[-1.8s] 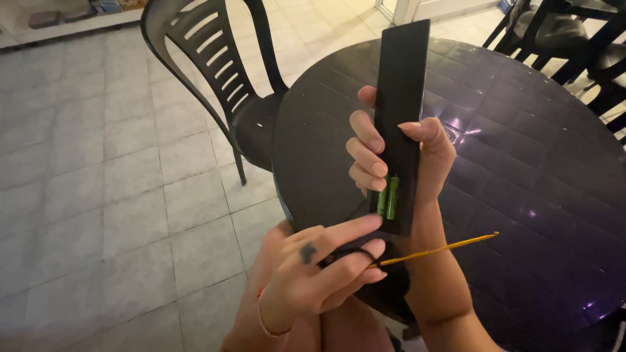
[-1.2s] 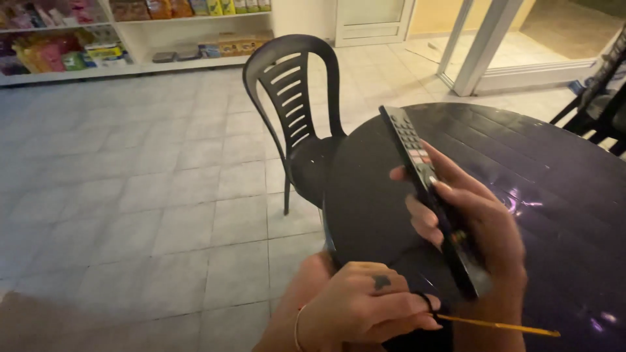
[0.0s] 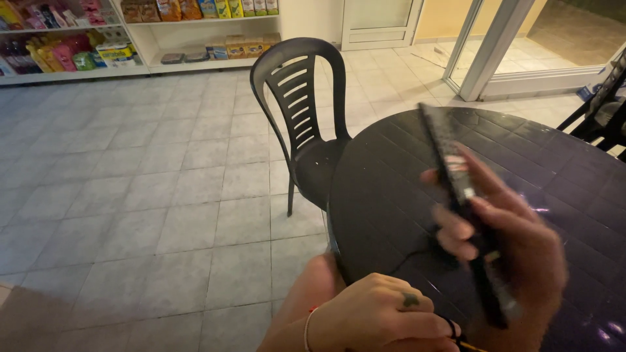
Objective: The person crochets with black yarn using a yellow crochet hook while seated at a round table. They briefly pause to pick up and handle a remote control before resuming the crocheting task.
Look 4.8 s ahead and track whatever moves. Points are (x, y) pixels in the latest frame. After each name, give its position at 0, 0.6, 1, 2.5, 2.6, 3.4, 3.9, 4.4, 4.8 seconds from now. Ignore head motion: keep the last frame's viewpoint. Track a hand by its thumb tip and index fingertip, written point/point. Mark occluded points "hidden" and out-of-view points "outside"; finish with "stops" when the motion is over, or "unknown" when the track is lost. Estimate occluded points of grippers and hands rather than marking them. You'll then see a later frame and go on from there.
black remote control: (465, 210) (562, 232) (550, 233) (495, 205) stops
yellow crochet hook: (473, 348) (480, 296) (412, 192) (459, 215) (460, 212) (456, 226) (475, 227) (495, 249) (468, 273)
black crocheted piece: hidden (407, 320) (389, 249) (426, 257) (427, 258) (425, 269) (416, 286) (414, 279) (414, 274)
left hand: (446, 347)/(453, 330) (428, 296)/(433, 290) (380, 210)/(381, 214) (422, 257)/(413, 228) (406, 255)/(404, 235) (413, 253)/(413, 253) (416, 257)/(425, 247) (414, 253)/(421, 240) (414, 250)/(418, 236)
right hand: (483, 208)/(456, 153) (546, 226)/(564, 212) (532, 234)/(572, 232) (440, 214)/(437, 215) (443, 212)/(441, 215) (436, 228)/(434, 227) (462, 228)/(466, 224) (461, 240)/(497, 242) (444, 257)/(464, 270)

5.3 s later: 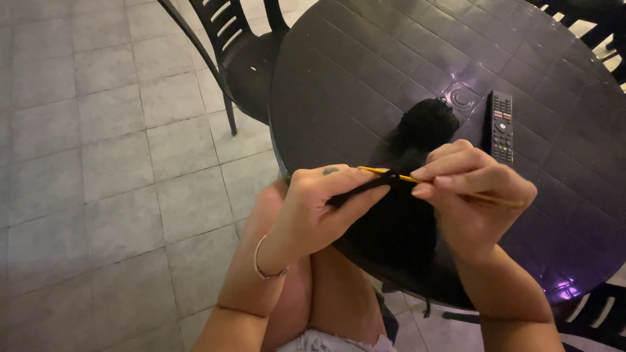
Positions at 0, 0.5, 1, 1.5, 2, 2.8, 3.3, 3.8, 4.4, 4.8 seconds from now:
yellow crochet hook: (438, 186) (456, 166) (403, 191) (454, 191) (437, 178) (475, 197) (397, 204) (460, 181) (437, 189) (416, 202)
black crocheted piece: (389, 230) (387, 221) (382, 215) (384, 261) (342, 286) (373, 233) (373, 209) (387, 226) (385, 204) (392, 227)
left hand: (383, 192)/(384, 179) (381, 193)/(384, 182) (388, 183)/(384, 172) (389, 228)/(385, 218) (361, 253)/(375, 246) (379, 201)/(376, 198) (379, 185)/(375, 178) (381, 197)/(368, 199) (386, 183)/(379, 176) (397, 200)/(400, 180)
right hand: (411, 188)/(441, 191) (442, 170)/(465, 164) (405, 204)/(416, 218) (440, 198)/(464, 189) (434, 182)/(445, 173) (440, 191)/(476, 193) (398, 208)/(415, 226) (444, 179)/(466, 180) (440, 189)/(468, 193) (413, 212)/(441, 217)

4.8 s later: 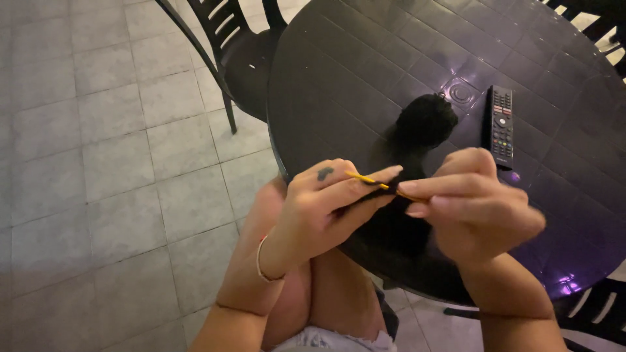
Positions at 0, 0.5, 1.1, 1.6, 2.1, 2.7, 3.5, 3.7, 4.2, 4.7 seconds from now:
yellow crochet hook: (411, 198) (447, 180) (410, 168) (456, 193) (366, 169) (466, 165) (404, 200) (434, 196) (425, 169) (400, 166)
black crocheted piece: (386, 223) (367, 276) (355, 252) (363, 233) (369, 212) (379, 214) (384, 220) (392, 242) (349, 280) (360, 243)
left hand: (392, 195)/(394, 176) (376, 241)/(363, 237) (372, 219)/(353, 221) (372, 198)/(365, 196) (372, 183)/(366, 179) (369, 186)/(367, 184) (389, 196)/(392, 177) (387, 213)/(382, 204) (364, 247)/(354, 247) (377, 212)/(349, 215)
right hand: (408, 208)/(436, 213) (445, 183)/(458, 173) (414, 165)/(423, 161) (433, 191)/(467, 189) (382, 194)/(397, 211) (455, 163)/(478, 159) (406, 210)/(422, 216) (428, 198)/(449, 196) (427, 166)/(434, 163) (405, 159)/(415, 157)

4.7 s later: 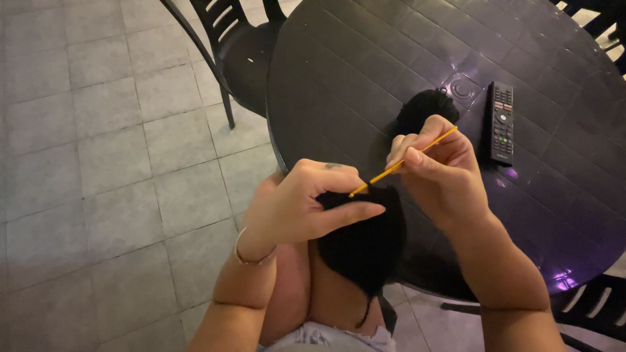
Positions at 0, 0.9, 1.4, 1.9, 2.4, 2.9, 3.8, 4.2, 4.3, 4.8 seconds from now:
yellow crochet hook: (403, 162) (89, 69) (173, 103) (267, 141) (374, 184) (375, 148) (409, 166) (454, 202) (481, 218) (414, 281)
black crocheted piece: (362, 240) (168, 180) (49, 208) (5, 229) (342, 277) (367, 229) (379, 281) (385, 287) (384, 287) (363, 286)
ball of black yarn: (427, 110) (427, 110) (452, 160) (514, 284) stops
left hand: (380, 209)/(351, 211) (97, 147)/(119, 145) outside/(6, 179) outside (329, 222)/(333, 223) (338, 192)/(342, 199) (362, 255)/(360, 243) (365, 255)/(370, 242) (362, 257)/(367, 242) (363, 260)/(362, 245)
right hand: (408, 155)/(418, 153) (512, 134)/(506, 133) unknown

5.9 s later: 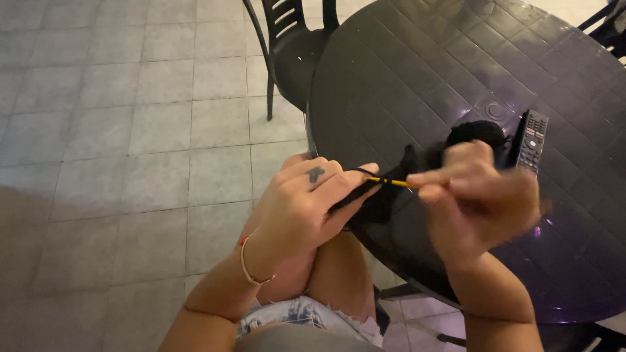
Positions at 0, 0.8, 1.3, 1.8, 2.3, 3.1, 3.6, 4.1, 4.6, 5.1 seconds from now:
yellow crochet hook: (430, 187) (447, 184) (433, 167) (461, 187) (399, 222) (455, 177) (391, 209) (434, 200) (432, 168) (444, 173)
black crocheted piece: (379, 196) (365, 265) (338, 281) (357, 241) (358, 218) (366, 230) (365, 190) (375, 264) (342, 284) (352, 240)
left hand: (374, 185)/(372, 173) (375, 222)/(379, 211) (362, 235)/(365, 225) (372, 209)/(374, 201) (370, 199)/(365, 191) (365, 207)/(361, 206) (365, 194)/(359, 184) (380, 230)/(378, 218) (365, 241)/(357, 239) (371, 210)/(369, 202)
right hand: (419, 185)/(452, 195) (436, 190)/(456, 182) (430, 164)/(439, 160) (437, 187)/(467, 182) (392, 225)/(403, 240) (454, 170)/(468, 172) (393, 225)/(403, 238) (436, 205)/(458, 196) (434, 154)/(441, 162) (441, 164)/(457, 166)

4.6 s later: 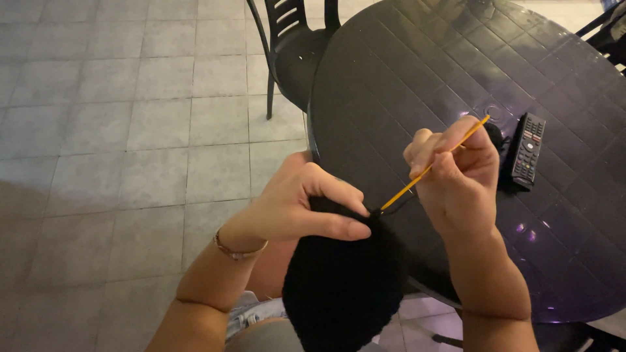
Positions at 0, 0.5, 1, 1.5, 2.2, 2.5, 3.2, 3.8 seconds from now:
yellow crochet hook: (434, 164) (446, 169) (406, 216) (428, 189) (430, 194) (392, 201) (436, 177) (385, 177)
black crocheted piece: (344, 276) (354, 233) (355, 212) (372, 220) (368, 182) (366, 189) (338, 277) (351, 238)
left hand: (367, 234)/(360, 232) (374, 204)/(371, 196) (368, 193)/(361, 184) (366, 199)/(359, 200) (362, 183)/(363, 167) (370, 186)/(371, 171) (366, 230)/(357, 229) (367, 206)/(354, 210)
right hand: (437, 150)/(443, 158) (444, 160)/(459, 162) (403, 224)/(413, 240) (419, 190)/(444, 190) (432, 193)/(459, 200) (395, 205)/(403, 224) (441, 175)/(448, 172) (398, 169)/(404, 176)

